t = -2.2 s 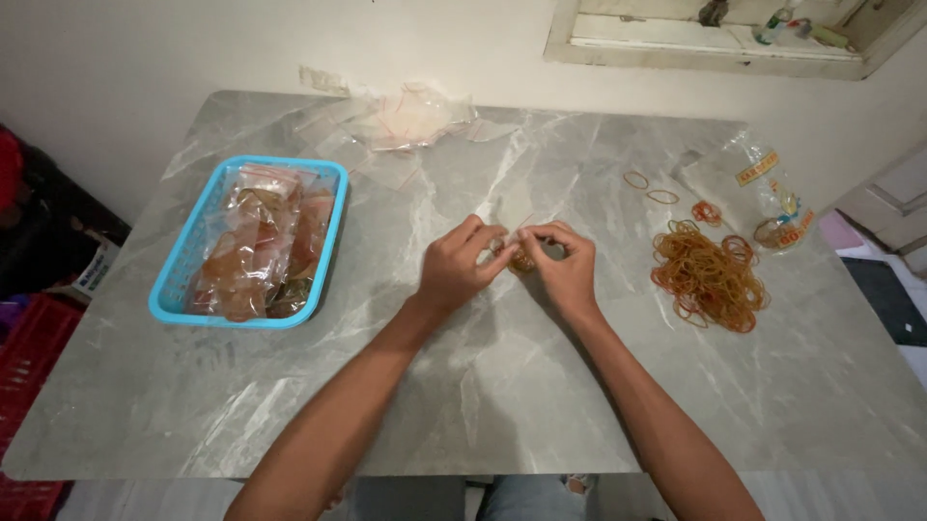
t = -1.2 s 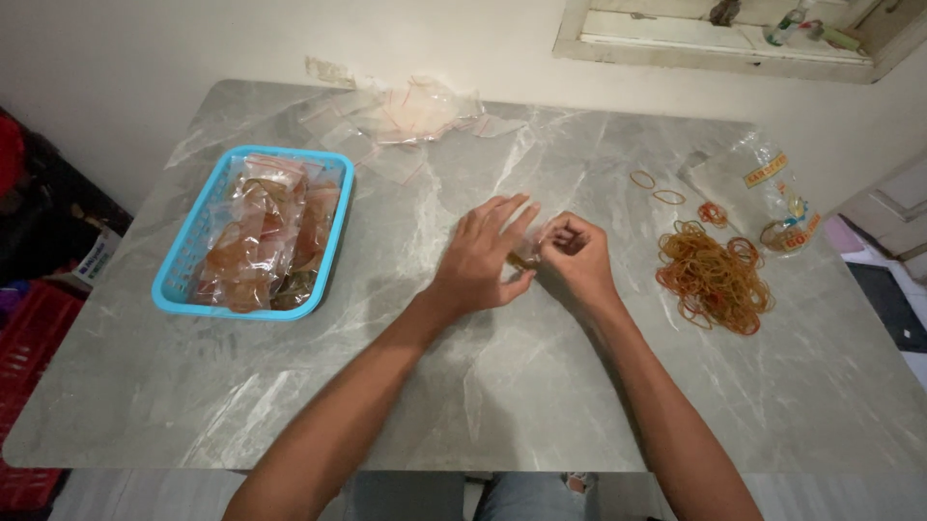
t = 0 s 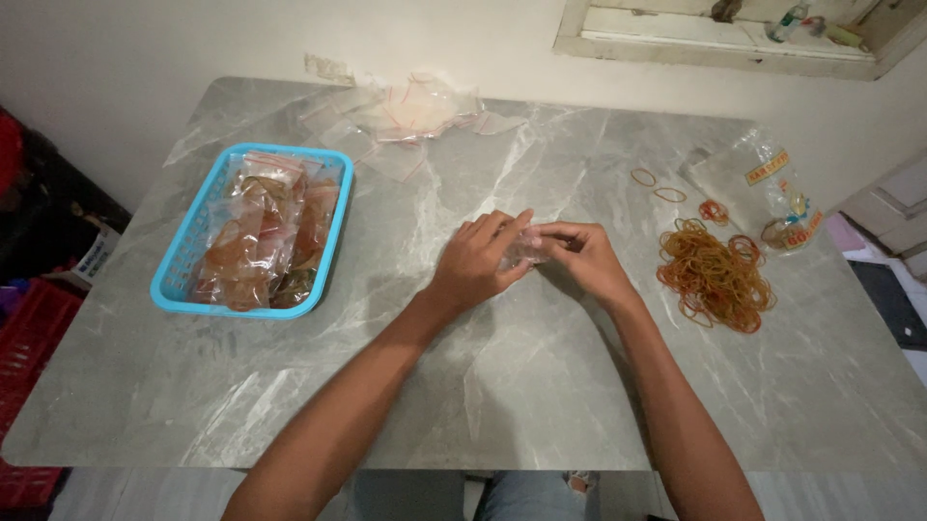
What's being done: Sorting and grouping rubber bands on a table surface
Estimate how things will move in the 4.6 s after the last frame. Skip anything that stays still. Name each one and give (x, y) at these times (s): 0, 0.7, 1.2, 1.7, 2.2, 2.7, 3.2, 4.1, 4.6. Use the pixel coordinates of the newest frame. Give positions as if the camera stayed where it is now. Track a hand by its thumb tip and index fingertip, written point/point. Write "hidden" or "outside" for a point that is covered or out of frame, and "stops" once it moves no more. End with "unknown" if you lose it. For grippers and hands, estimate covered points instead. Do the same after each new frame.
small clear zip bag: (524, 246) (528, 242) (519, 246) (517, 244) (515, 234) (517, 239) (530, 235) (555, 223) (551, 224)
left hand: (524, 262)/(531, 213) (526, 265)/(528, 210) (526, 262)/(529, 215) (524, 256)/(522, 215) (520, 246)/(515, 204) (525, 252)/(517, 191) (536, 261)/(521, 196) (518, 252)/(512, 248) (506, 223)/(506, 219)
right hand: (532, 243)/(524, 233) (549, 245)/(541, 224) (534, 247)/(523, 232) (537, 249)/(524, 232) (518, 248)/(531, 201) (517, 245)/(519, 215) (537, 235)/(537, 217) (543, 228)/(561, 200) (540, 228)/(557, 200)

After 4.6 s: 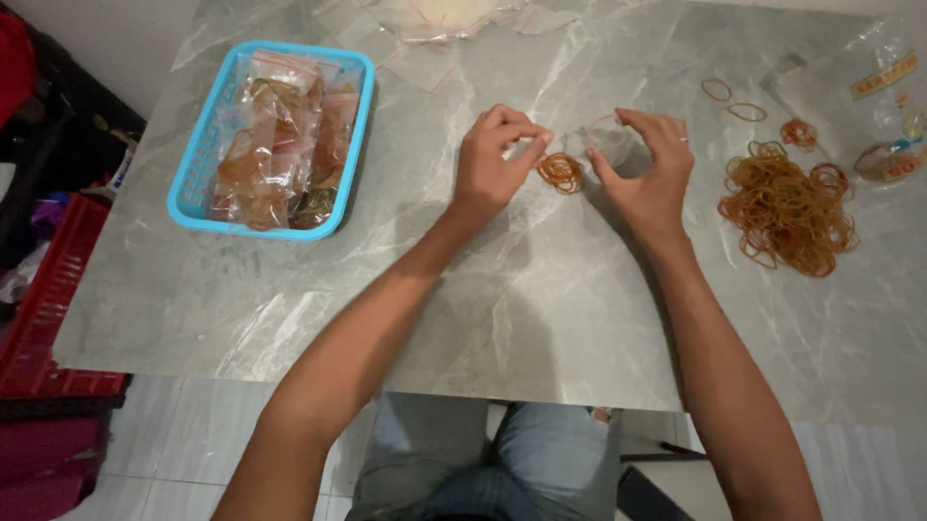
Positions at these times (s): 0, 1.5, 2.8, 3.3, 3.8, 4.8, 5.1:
small clear zip bag: (603, 143) (576, 153) (599, 147) (578, 160) (575, 155) (596, 140) (589, 146)
tan rubber band: hidden hidden (509, 159) (536, 155) (570, 149) (607, 128) (592, 133)
left hand: (549, 141)/(548, 136) (555, 138)/(569, 120) (498, 161)/(491, 161) (553, 158)/(541, 156) (558, 143)/(565, 130) (549, 139)/(551, 135) (559, 143)/(562, 134)
right hand: (588, 148)/(613, 112) (553, 167)/(578, 128) (576, 163)/(601, 122) (560, 181)/(570, 133) (556, 168)/(574, 126) (582, 153)/(614, 111) (570, 162)/(598, 118)

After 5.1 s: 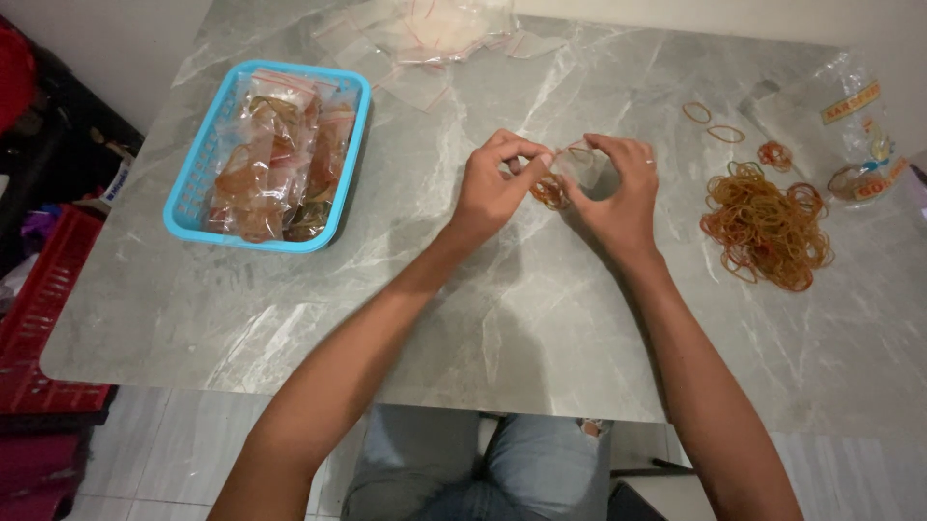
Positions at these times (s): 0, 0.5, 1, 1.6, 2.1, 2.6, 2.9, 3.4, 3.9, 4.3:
small clear zip bag: (577, 165) (573, 172) (574, 167) (597, 152) (597, 155) (568, 167) (558, 171) (566, 176) (566, 183) (558, 190)
left hand: (548, 162)/(551, 154) (548, 168)/(551, 159) (543, 154)/(547, 142) (539, 209)/(554, 197) (549, 172)/(551, 164) (552, 150)/(554, 137) (544, 154)/(548, 141) (552, 172)/(555, 159) (552, 180)/(546, 172) (544, 176)/(538, 171)
right hand: (559, 180)/(585, 139) (556, 190)/(569, 144) (548, 183)/(574, 139) (586, 155)/(609, 130) (588, 156)/(609, 130) (547, 185)/(571, 140) (537, 197)/(560, 146) (544, 190)/(565, 145) (546, 199)/(554, 152) (539, 201)/(544, 161)

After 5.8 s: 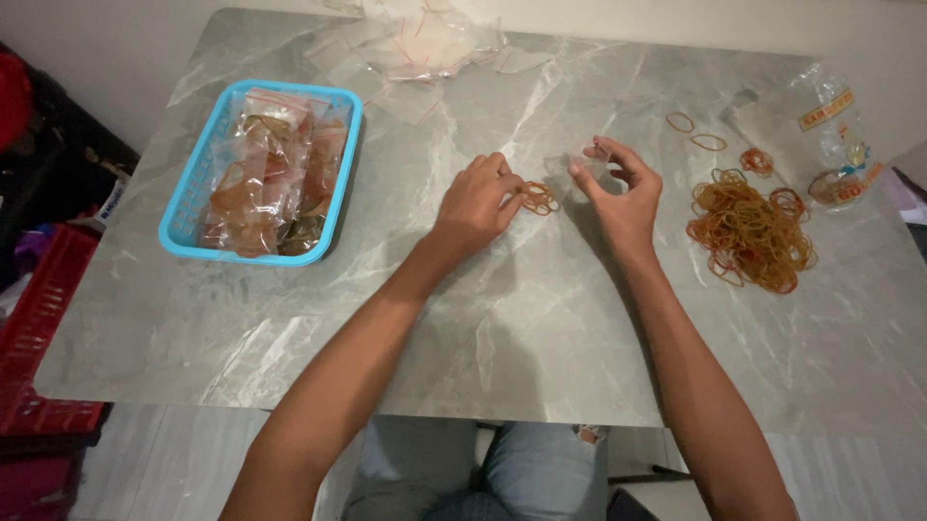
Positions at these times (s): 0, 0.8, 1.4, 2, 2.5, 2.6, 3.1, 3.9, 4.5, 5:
small clear zip bag: (582, 174) (570, 174) (551, 194) (574, 171) (564, 177) (552, 181) (565, 178) (596, 165) (597, 165) (571, 174)
yellowish rubber band: (527, 192) (526, 168) (546, 187) hidden hidden hidden hidden hidden hidden hidden
reddish rubber band: hidden hidden hidden hidden hidden hidden hidden (523, 199) (516, 194) (523, 171)
left hand: (524, 200)/(521, 197) (515, 159)/(513, 158) (540, 184)/(540, 178) (525, 169)/(529, 154) (530, 182)/(530, 152) (540, 195)/(529, 133) (553, 204)/(532, 156) (539, 206)/(532, 190) (509, 197)/(503, 198) (511, 167)/(505, 166)
right hand: (567, 170)/(594, 140) (552, 180)/(576, 145) (535, 210)/(539, 166) (583, 160)/(592, 140) (560, 174)/(575, 141) (544, 188)/(564, 146) (563, 172)/(576, 148) (589, 156)/(605, 132) (590, 155)/(606, 136) (551, 183)/(575, 142)

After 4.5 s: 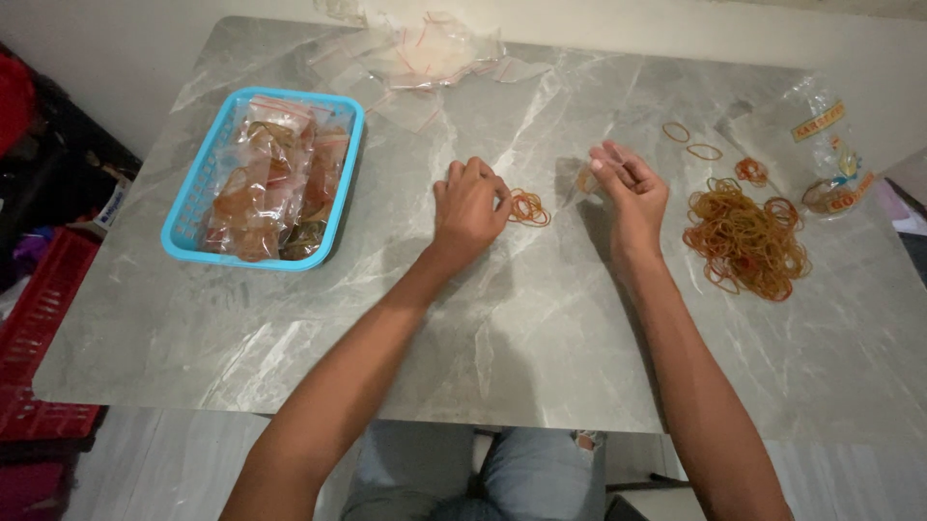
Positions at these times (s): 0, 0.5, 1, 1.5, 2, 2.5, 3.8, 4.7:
small clear zip bag: (595, 174) (570, 182) (548, 194) (550, 200) (557, 192) (551, 199) (549, 201) (573, 179)
reddish rubber band: (516, 201) (523, 179) (536, 184) (544, 190) (544, 183) (544, 194) hidden hidden
left hand: (508, 204)/(502, 205) (511, 175)/(505, 174) (519, 180)/(514, 177) (538, 182)/(532, 197) (525, 188)/(520, 190) (530, 194)/(527, 195) (532, 202)/(529, 197) (525, 193)/(529, 180)
right hand: (589, 164)/(604, 146) (550, 191)/(574, 151) (527, 212)/(541, 163) (527, 211)/(539, 167) (536, 202)/(552, 160) (531, 216)/(538, 168) (532, 218)/(534, 176) (555, 187)/(583, 146)

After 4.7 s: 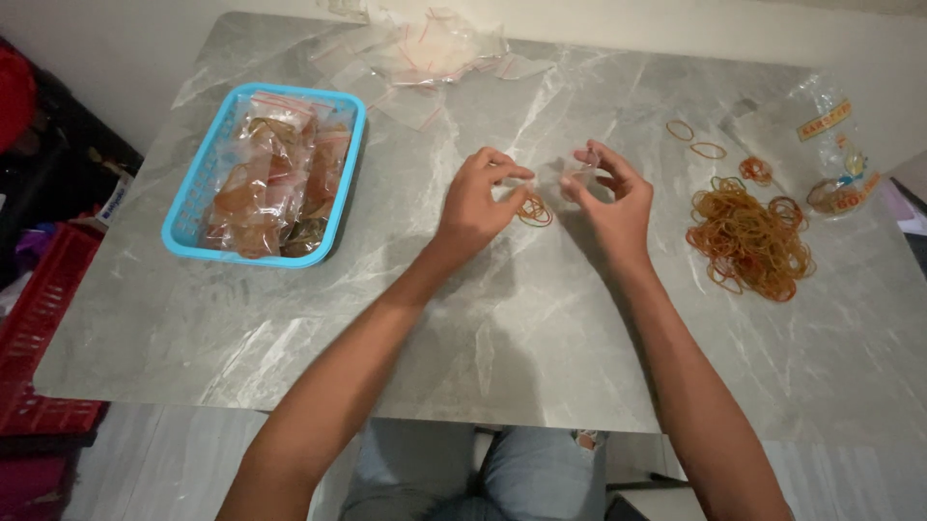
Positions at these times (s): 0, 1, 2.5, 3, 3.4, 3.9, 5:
small clear zip bag: (577, 177) (585, 176) (548, 197) stops
yellowish rubber band: (535, 208) (533, 192) (536, 191) (548, 195) hidden hidden hidden
left hand: (528, 191)/(532, 178) (526, 189)/(525, 187) (529, 179)/(525, 175) (540, 188)/(540, 184) (537, 195)/(548, 194) (544, 190)/(553, 204) (521, 164)/(541, 178)
right hand: (558, 185)/(587, 144) (574, 172)/(593, 147) (529, 218)/(536, 168) (530, 216)/(540, 168) (534, 213)/(543, 168) stops

